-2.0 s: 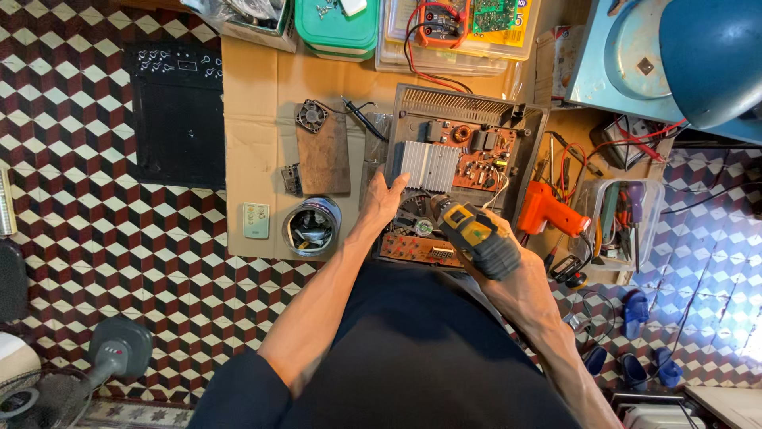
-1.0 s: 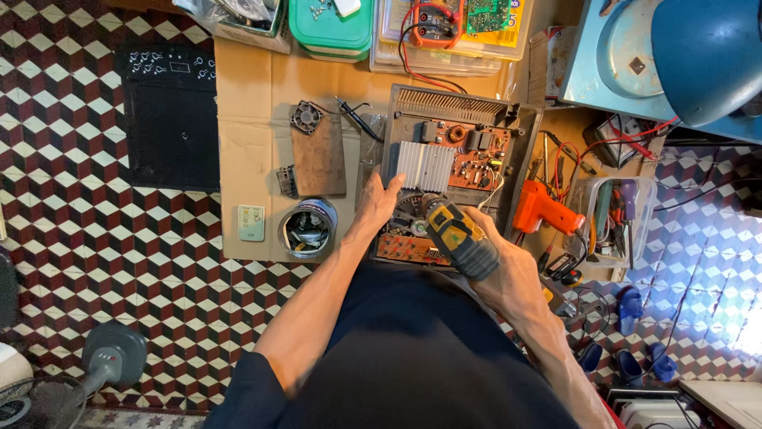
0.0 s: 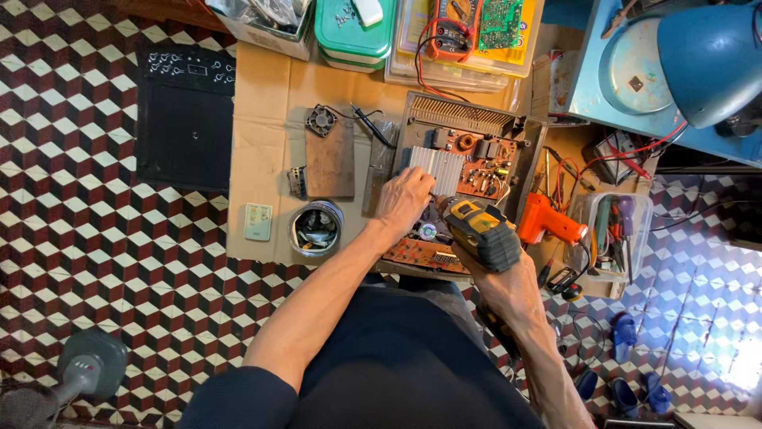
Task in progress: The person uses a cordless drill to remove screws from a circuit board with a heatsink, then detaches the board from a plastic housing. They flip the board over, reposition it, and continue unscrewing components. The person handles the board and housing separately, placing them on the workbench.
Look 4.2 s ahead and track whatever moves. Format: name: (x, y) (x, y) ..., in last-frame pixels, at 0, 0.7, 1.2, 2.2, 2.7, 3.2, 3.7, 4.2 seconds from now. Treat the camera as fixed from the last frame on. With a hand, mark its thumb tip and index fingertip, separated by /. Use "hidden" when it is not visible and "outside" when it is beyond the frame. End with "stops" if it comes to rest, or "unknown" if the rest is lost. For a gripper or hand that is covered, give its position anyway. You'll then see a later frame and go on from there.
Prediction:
yellow and black cordless drill: (481, 232) (528, 236) (591, 254) (590, 272) (617, 296) (615, 311) (669, 348) (665, 244)
circuit board with heatsink: (462, 167) (462, 167) (462, 167) (465, 165) (473, 175) (466, 169) (456, 168) (439, 174)
left hand: (427, 193)/(428, 187) (417, 177)/(412, 176) (373, 68)/(367, 59) (420, 195)/(445, 153) (437, 203)/(452, 159) (427, 200)/(448, 156) (431, 193)/(445, 145) (417, 223)/(400, 189)
right hand: (459, 249)/(470, 234) (486, 249)/(501, 233) (543, 259)/(550, 252) (542, 275)/(548, 272) (565, 290)/(559, 283) (565, 300)/(568, 288) (620, 328)/(625, 316) (652, 236)/(627, 229)

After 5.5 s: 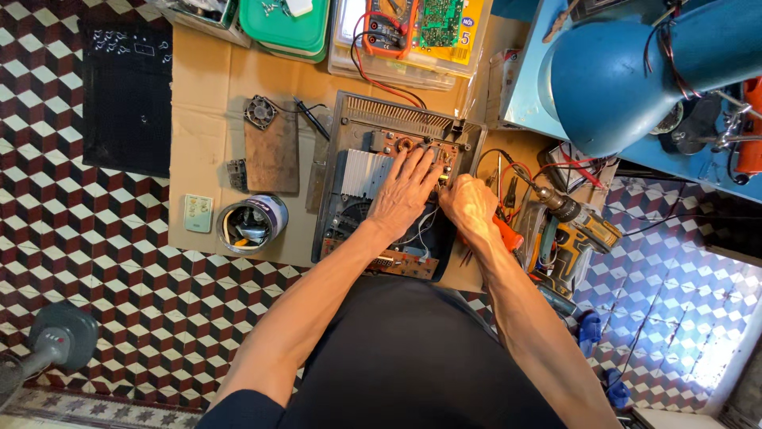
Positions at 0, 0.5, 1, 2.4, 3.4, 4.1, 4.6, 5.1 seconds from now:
circuit board with heatsink: (391, 169) (391, 169) (391, 169) (400, 156) (390, 183) (363, 177) (356, 180) (361, 184)
left hand: (419, 197)/(439, 162) (410, 187)/(433, 155) (410, 192)/(434, 158) (348, 188)/(375, 134) (381, 226)/(391, 161) (355, 240)/(369, 194) (336, 245)/(330, 199) (348, 249)/(337, 199)
right hand: (444, 188)/(456, 193) (446, 190)/(456, 196) (444, 188)/(449, 194) (468, 219)/(475, 213) (467, 177)/(446, 166) (413, 199)/(408, 189) (411, 188)/(412, 182) (410, 183)/(411, 182)

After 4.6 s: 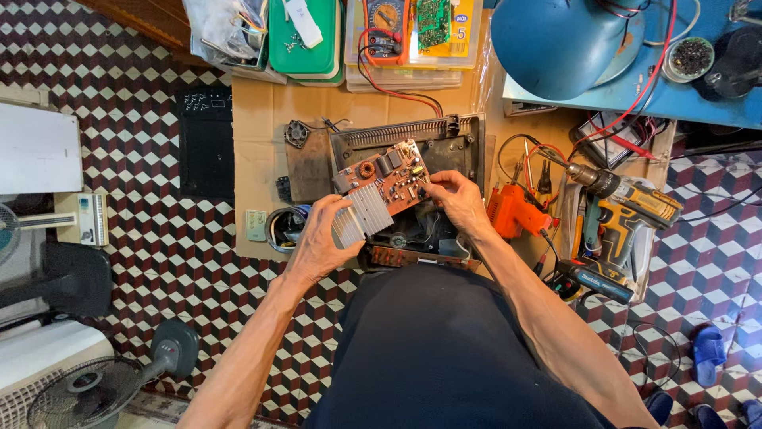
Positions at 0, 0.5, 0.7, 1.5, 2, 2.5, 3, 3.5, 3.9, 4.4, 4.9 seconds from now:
circuit board with heatsink: (379, 188) (383, 192) (384, 189) (397, 192) (363, 180) (295, 214) (197, 312) (48, 294) (67, 300) (102, 280) (119, 250)
dark plastic housing: (411, 194) (411, 194) (411, 194) (411, 194) (417, 201) (426, 195) (391, 194) (216, 143) (177, 119) (231, 118) (213, 137)
left hand: (360, 246)/(347, 202) (372, 250)/(353, 202) (374, 248)/(357, 197) (374, 243)/(355, 196) (292, 194)/(324, 202) (227, 290)/(271, 265) (162, 412)/(203, 357) (11, 382)/(63, 331) (38, 366)/(70, 326) (63, 339)/(94, 304) (75, 313)/(117, 280)
right hand: (427, 186)/(430, 182) (426, 181)/(428, 182) (425, 177)/(430, 177) (460, 210)/(464, 214) (486, 189)/(495, 180) (482, 180)/(486, 176) (447, 172)/(464, 184) (250, 117)/(275, 128) (207, 108)/(222, 118) (259, 113)/(264, 116) (132, 202)/(130, 217)

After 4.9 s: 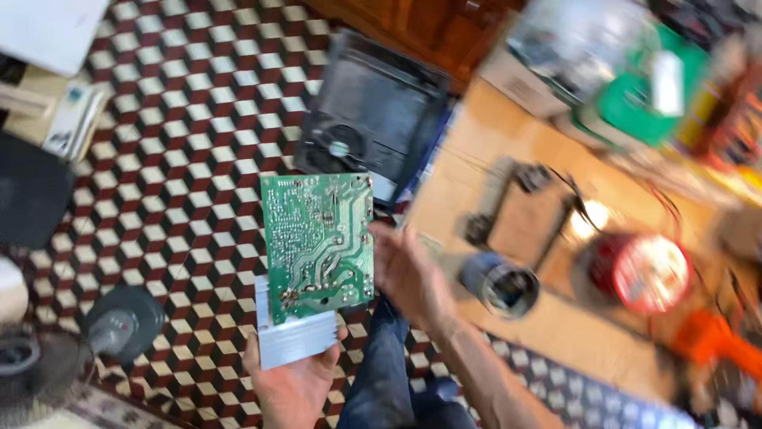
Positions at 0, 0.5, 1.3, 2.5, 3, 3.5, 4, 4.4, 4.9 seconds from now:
circuit board with heatsink: (314, 256) outside outside outside outside outside outside outside outside
narrow brown control board with cable: (504, 341) (504, 341) (504, 341) outside (492, 428) (541, 235) (558, 225) stops
left hand: (250, 330)/(300, 296) outside (463, 347)/(453, 334) outside outside (597, 239)/(580, 229) (688, 393)/(669, 381) outside outside
right hand: (415, 229)/(368, 231) outside outside outside outside outside outside outside outside

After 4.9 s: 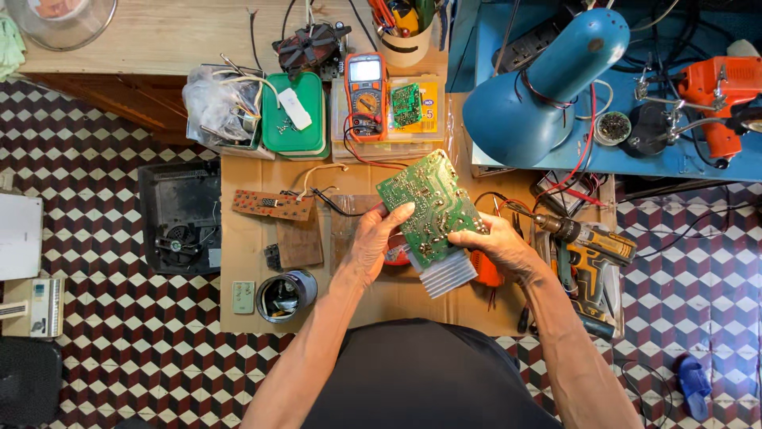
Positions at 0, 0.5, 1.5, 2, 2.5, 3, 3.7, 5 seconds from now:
circuit board with heatsink: (432, 217) (441, 182) (440, 211) (436, 213) (435, 214) (429, 216) (427, 220) (436, 226)
left hand: (409, 208)/(415, 199) (414, 191)/(415, 176) (406, 205)/(405, 195) (404, 207)/(403, 196) (402, 209)/(402, 198) (395, 214)/(395, 205) (390, 218)/(391, 210) (426, 223)/(403, 179)
right hand: (455, 236)/(448, 224) (493, 213)/(485, 194) (498, 224)/(486, 208) (495, 225)/(484, 212) (493, 226)/(481, 213) (488, 226)/(477, 212) (482, 230)/(472, 219) (486, 216)/(472, 207)

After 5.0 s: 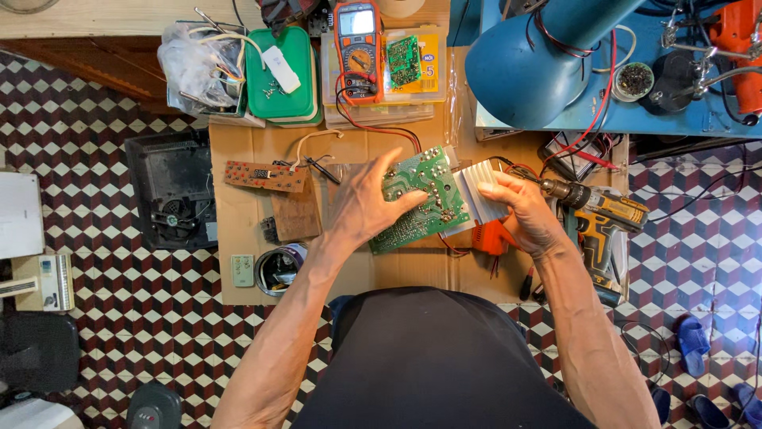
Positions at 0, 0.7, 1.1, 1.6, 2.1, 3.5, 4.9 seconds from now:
yellow and black cordless drill: (602, 216) (602, 216) (602, 216) (602, 216) (603, 208) (452, 239) (452, 239)
circuit board with heatsink: (431, 199) (446, 212) (441, 213) (407, 232) (347, 228) (377, 215) (380, 227)
left hand: (420, 196)/(395, 148) (436, 192)/(426, 195) (430, 195)/(427, 195) (395, 216)/(404, 217) (334, 222)/(335, 213) (364, 214)/(366, 201) (368, 224)/(373, 212)
right hand: (485, 187)/(470, 177) (490, 169)/(478, 165) (486, 169)/(475, 166) (443, 168)/(422, 176) (584, 238)/(595, 237) (434, 269)/(439, 240) (452, 272)/(454, 251)

